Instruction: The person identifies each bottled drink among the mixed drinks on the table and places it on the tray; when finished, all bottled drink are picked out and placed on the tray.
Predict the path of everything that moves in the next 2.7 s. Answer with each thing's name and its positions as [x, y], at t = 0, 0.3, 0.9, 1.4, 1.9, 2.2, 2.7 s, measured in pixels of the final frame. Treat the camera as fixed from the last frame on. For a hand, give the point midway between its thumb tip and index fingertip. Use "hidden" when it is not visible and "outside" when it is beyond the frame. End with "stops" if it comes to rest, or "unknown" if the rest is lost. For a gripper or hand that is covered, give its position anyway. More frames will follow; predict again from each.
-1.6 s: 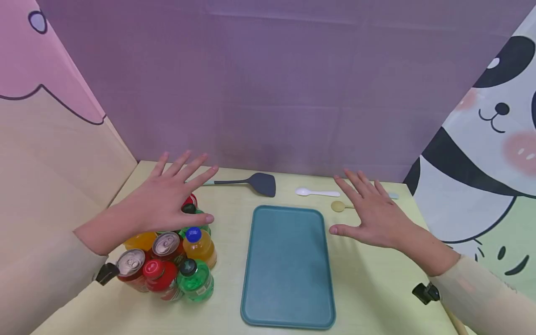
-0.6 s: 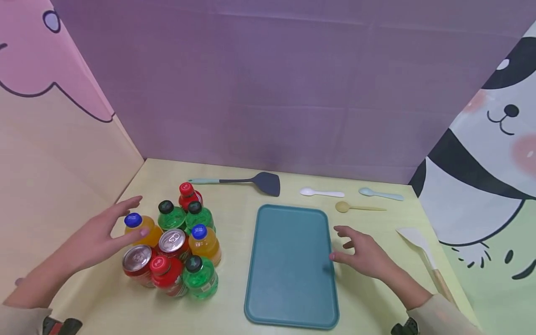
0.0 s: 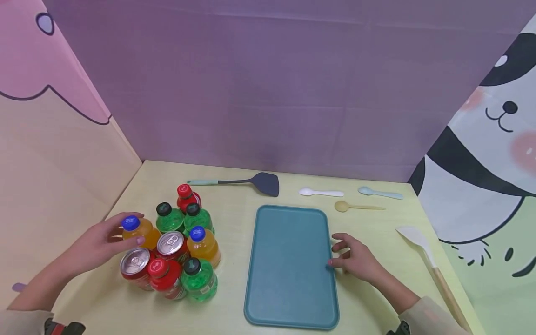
orange soda bottle with blue cap: [142, 233] [142, 232] [142, 233] [133, 225] [140, 197] [158, 182] [245, 183]
left hand: [139, 227] [139, 226] [136, 223] [120, 207] [126, 175] [144, 159] [235, 162]

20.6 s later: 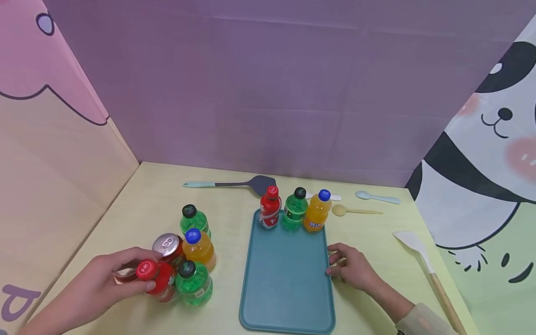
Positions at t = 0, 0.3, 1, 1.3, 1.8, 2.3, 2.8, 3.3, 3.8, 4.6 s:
red bottle with red cap: [157, 279] [150, 275] [160, 235] [207, 218] [278, 215] [306, 224] [318, 237] stops
left hand: [154, 272] [144, 264] [145, 218] [201, 204] [276, 200] [306, 212] [319, 223] [318, 229] [314, 219] [220, 191]

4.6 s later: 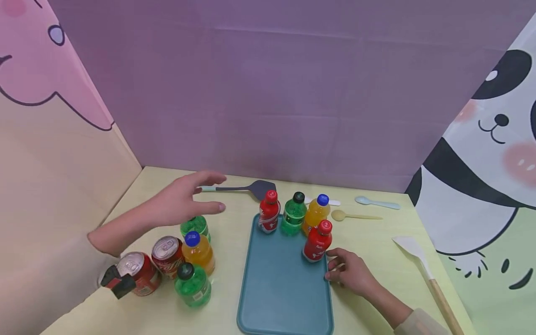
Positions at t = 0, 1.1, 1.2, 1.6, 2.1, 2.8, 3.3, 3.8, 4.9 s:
green soda bottle with black cap: [195, 227] [196, 223] [196, 223] [195, 223] [192, 221] [202, 202] [240, 208] [275, 227] [294, 240]
left hand: [219, 194] [189, 220] [190, 220] [191, 220] [188, 214] [195, 190] [235, 194] [272, 214] [294, 230]

